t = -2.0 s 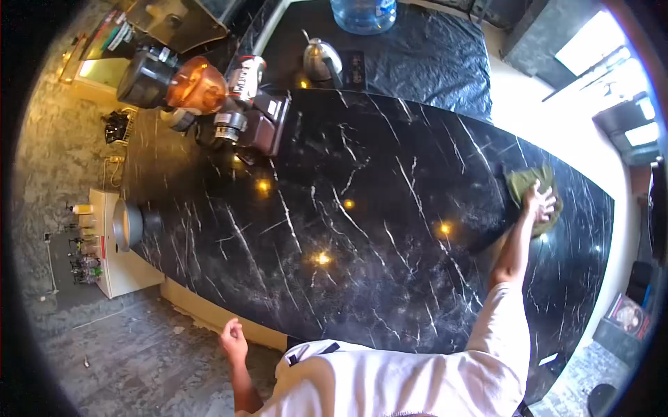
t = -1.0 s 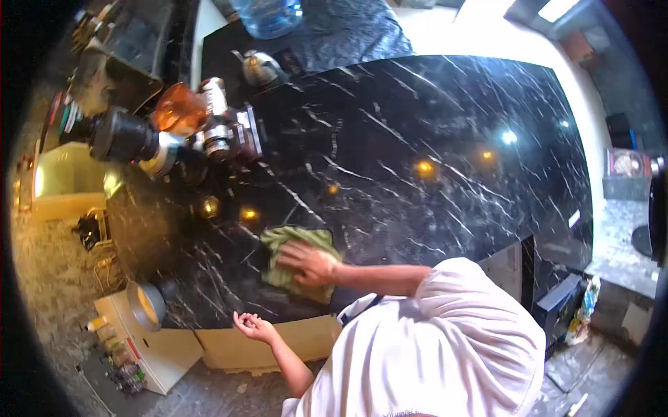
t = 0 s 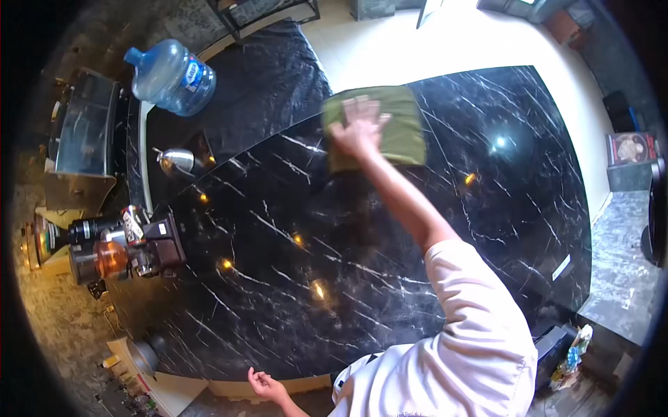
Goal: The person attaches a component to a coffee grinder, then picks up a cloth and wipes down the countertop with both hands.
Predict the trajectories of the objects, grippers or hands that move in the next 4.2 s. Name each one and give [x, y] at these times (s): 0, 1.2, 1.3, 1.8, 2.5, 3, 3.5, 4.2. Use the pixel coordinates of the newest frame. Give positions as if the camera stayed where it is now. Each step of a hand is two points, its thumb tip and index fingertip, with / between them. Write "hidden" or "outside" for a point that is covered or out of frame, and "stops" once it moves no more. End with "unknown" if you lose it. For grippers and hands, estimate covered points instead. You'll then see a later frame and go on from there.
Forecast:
olive green cloth: [374, 127] [400, 149] [411, 204] [541, 310] [250, 358] [334, 357] [484, 285] [180, 345]
left hand: [261, 376]/[252, 369] [275, 280]/[265, 261] [274, 282]/[262, 264] [288, 331]/[281, 314] outside outside/[243, 413] [274, 414]/[262, 408] outside
right hand: [337, 122]/[354, 97] [377, 158]/[380, 133] [388, 219]/[392, 190] [541, 296]/[550, 301] [245, 375]/[237, 358] [329, 363]/[327, 349] [471, 275]/[493, 267] [177, 355]/[167, 341]

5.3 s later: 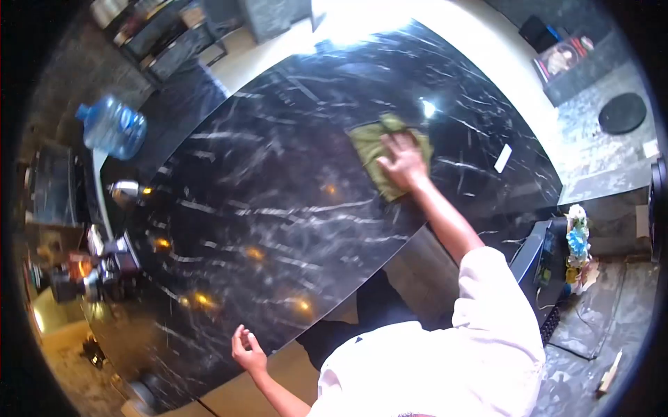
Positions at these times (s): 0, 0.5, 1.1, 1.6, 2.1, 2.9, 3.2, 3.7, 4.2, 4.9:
olive green cloth: [389, 156] [452, 135] [217, 242] [343, 152] [449, 77] [433, 37] [500, 102] [538, 156] [556, 189] [513, 186]
left hand: [249, 337]/[242, 327] [270, 339]/[263, 330] [265, 327]/[259, 317] [266, 241]/[263, 229] [320, 134]/[322, 126] [349, 92]/[353, 87] [346, 97]/[349, 92] [394, 116]/[397, 110] [470, 120]/[473, 120] [479, 132]/[484, 130]
right hand: [380, 159]/[386, 137] [429, 114]/[450, 114] [218, 274]/[197, 255] [340, 164]/[334, 144] [423, 60]/[442, 63] [418, 27]/[427, 27] [491, 92]/[500, 94] [525, 132]/[536, 137] [553, 173]/[560, 180] [500, 170]/[515, 171]

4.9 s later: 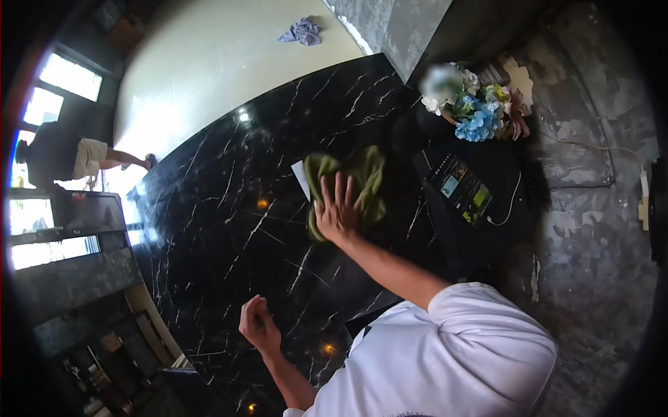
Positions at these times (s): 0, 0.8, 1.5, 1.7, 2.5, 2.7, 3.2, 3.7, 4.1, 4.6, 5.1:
olive green cloth: [344, 191] [250, 260] [269, 200] [297, 298] [356, 309] [379, 262] [419, 263] [390, 262] [319, 367] [302, 274] [329, 288]
left hand: [263, 308]/[261, 298] [243, 335]/[235, 325] [301, 386]/[295, 382] [306, 390]/[300, 386] [347, 416]/[342, 413] outside/[349, 414] outside/[365, 415] outside outside outside outside
right hand: [317, 205]/[326, 179] [249, 285]/[235, 266] [252, 226]/[242, 205] [300, 310]/[282, 302] [348, 321]/[340, 305] [362, 274]/[364, 248] [407, 267]/[416, 247] [352, 275]/[360, 251] [329, 391]/[312, 387] [297, 289]/[280, 272] [301, 310]/[298, 288]

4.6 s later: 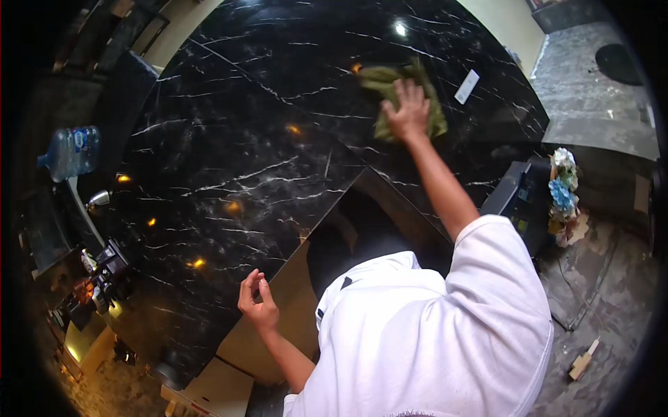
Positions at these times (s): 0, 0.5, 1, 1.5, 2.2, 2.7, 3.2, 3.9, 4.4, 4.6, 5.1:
olive green cloth: [406, 101] [407, 132] [227, 250] [189, 277] [238, 207] [193, 297] [186, 369] [221, 301] [252, 280] [253, 286] [278, 252]
left hand: [263, 284]/[258, 271] [263, 301]/[256, 290] [254, 345]/[245, 339] [257, 385]/[251, 382] [255, 387]/[248, 385] [256, 389]/[252, 386] [246, 402]/[243, 400] [200, 372]/[194, 364] [206, 368]/[202, 359] [201, 361]/[197, 351] [255, 326]/[257, 317]
right hand: [384, 103]/[398, 81] [365, 115]/[385, 104] [234, 268]/[215, 261] [190, 296]/[176, 283] [226, 218]/[225, 192] [184, 303]/[181, 288] [198, 377]/[188, 373] [222, 298]/[224, 288] [252, 275]/[267, 270] [246, 281]/[260, 272] [271, 243]/[292, 228]

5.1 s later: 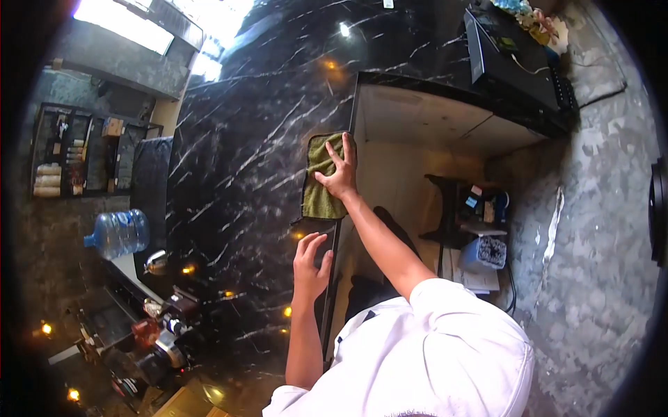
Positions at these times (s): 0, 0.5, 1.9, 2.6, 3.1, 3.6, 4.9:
olive green cloth: [328, 176] [339, 100] [313, 315] [315, 316] [305, 399] [314, 291] [303, 397]
left hand: [332, 258]/[329, 242] [326, 221]/[321, 208] [306, 378]/[300, 366] [309, 401]/[310, 392] outside outside/[312, 415] outside
right hand: [317, 172]/[327, 141] [332, 95]/[336, 72] [305, 315]/[301, 299] [305, 318]/[302, 306] [302, 402]/[297, 396] [303, 292]/[307, 272] [299, 393]/[295, 392]

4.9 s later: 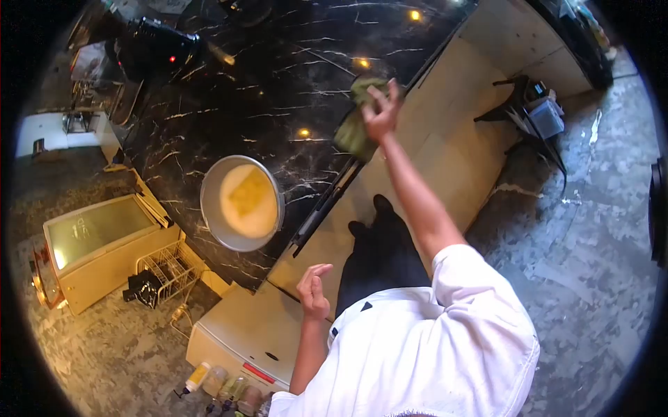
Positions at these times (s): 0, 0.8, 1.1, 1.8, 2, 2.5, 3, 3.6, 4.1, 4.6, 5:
olive green cloth: [363, 117] [310, 188] [268, 260] [210, 253] [188, 221] [227, 270] [235, 278] [207, 246] [182, 223] [207, 241] [152, 181]
left hand: [317, 276]/[332, 268] [270, 309]/[282, 298] [236, 339]/[247, 331] [215, 339]/[224, 332] [218, 343]/[224, 336] [217, 321]/[220, 312] [244, 285]/[240, 278] [196, 241]/[203, 231] [179, 220]/[176, 214] [207, 238]/[206, 228] [151, 178]/[147, 177]
right hand: [363, 104]/[367, 89] [309, 190]/[314, 172] [261, 261]/[269, 247] [201, 259]/[189, 245] [181, 232]/[167, 218] [233, 294]/[236, 285] [244, 291]/[231, 282] [204, 255]/[194, 241] [184, 233]/[175, 220] [206, 252]/[198, 237] [151, 189]/[147, 176]

